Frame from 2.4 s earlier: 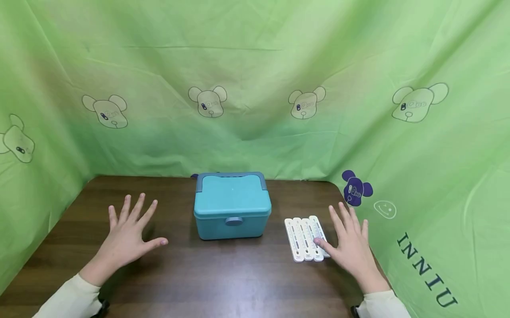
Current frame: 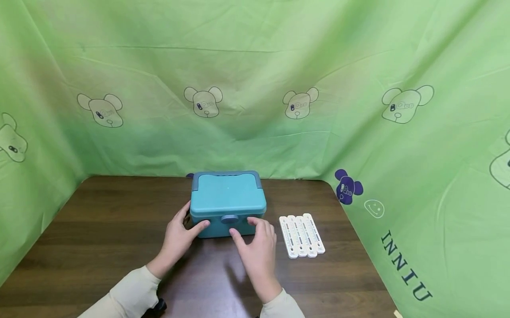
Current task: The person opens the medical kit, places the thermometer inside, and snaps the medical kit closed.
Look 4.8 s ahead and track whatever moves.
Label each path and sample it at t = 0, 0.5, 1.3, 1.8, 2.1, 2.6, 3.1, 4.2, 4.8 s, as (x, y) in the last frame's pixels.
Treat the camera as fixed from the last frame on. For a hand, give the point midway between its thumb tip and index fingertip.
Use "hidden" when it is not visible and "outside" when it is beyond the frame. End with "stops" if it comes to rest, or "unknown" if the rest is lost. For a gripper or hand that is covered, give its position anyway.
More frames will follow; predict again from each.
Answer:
left hand: (214, 210) (214, 209) (213, 209) (213, 209) (213, 209) (213, 209) (210, 210) (208, 211) (207, 177)
right hand: (253, 224) (244, 221) (242, 218) (242, 221) (245, 224) (247, 231) (260, 230) (277, 212) (282, 177)

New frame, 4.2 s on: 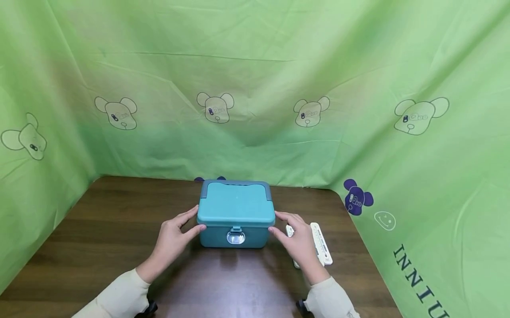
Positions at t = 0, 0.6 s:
left hand: (216, 216) (217, 182)
right hand: (285, 221) (291, 185)

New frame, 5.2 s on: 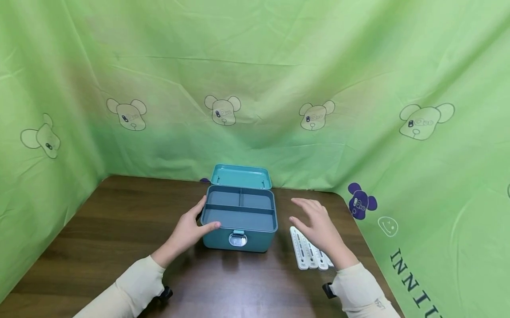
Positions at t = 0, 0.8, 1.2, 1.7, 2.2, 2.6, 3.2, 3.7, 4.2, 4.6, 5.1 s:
thermometer in white case: hidden (325, 245) (325, 245) (325, 245) (325, 246) (325, 246) (337, 234) (321, 211) (297, 202) (277, 201) (254, 211)
right hand: (305, 209) (329, 237) (339, 252) (345, 261) (339, 261) (343, 263) (359, 250) (348, 224) (328, 209) (309, 206) (286, 211)

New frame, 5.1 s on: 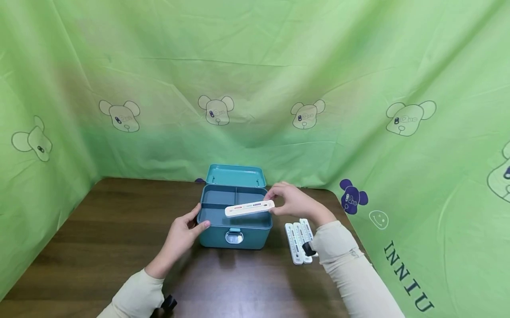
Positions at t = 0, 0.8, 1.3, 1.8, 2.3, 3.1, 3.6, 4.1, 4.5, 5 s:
thermometer in white case: (249, 208) (231, 216) (224, 218) stops
right hand: (281, 207) (261, 212) (256, 217) (255, 222) (255, 223) (260, 215) (287, 218) (320, 231) (328, 238) (330, 240)

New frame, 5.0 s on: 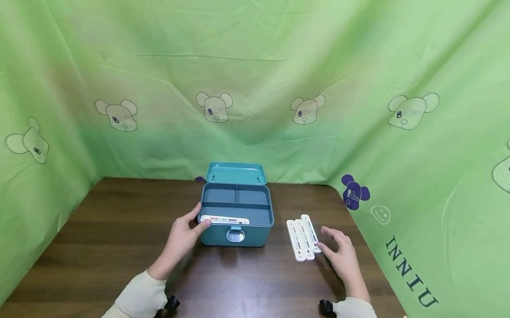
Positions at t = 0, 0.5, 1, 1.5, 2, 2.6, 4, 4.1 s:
thermometer in white case: (311, 233) (310, 232) (311, 232) (312, 228) (317, 225) (307, 208) (266, 203) (264, 204)
right hand: (333, 236) (330, 240) (331, 243) (332, 241) (339, 239) (335, 219) (298, 202) (297, 203)

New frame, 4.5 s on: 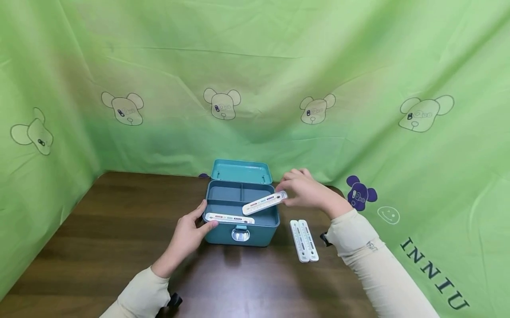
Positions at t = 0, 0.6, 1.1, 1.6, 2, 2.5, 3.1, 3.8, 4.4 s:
thermometer in white case: (265, 203) (257, 202) (245, 205) (236, 208) (234, 209) (233, 212) stops
right hand: (293, 199) (284, 196) (274, 201) (265, 206) (263, 209) (264, 213) (263, 212) (272, 204) (308, 212)

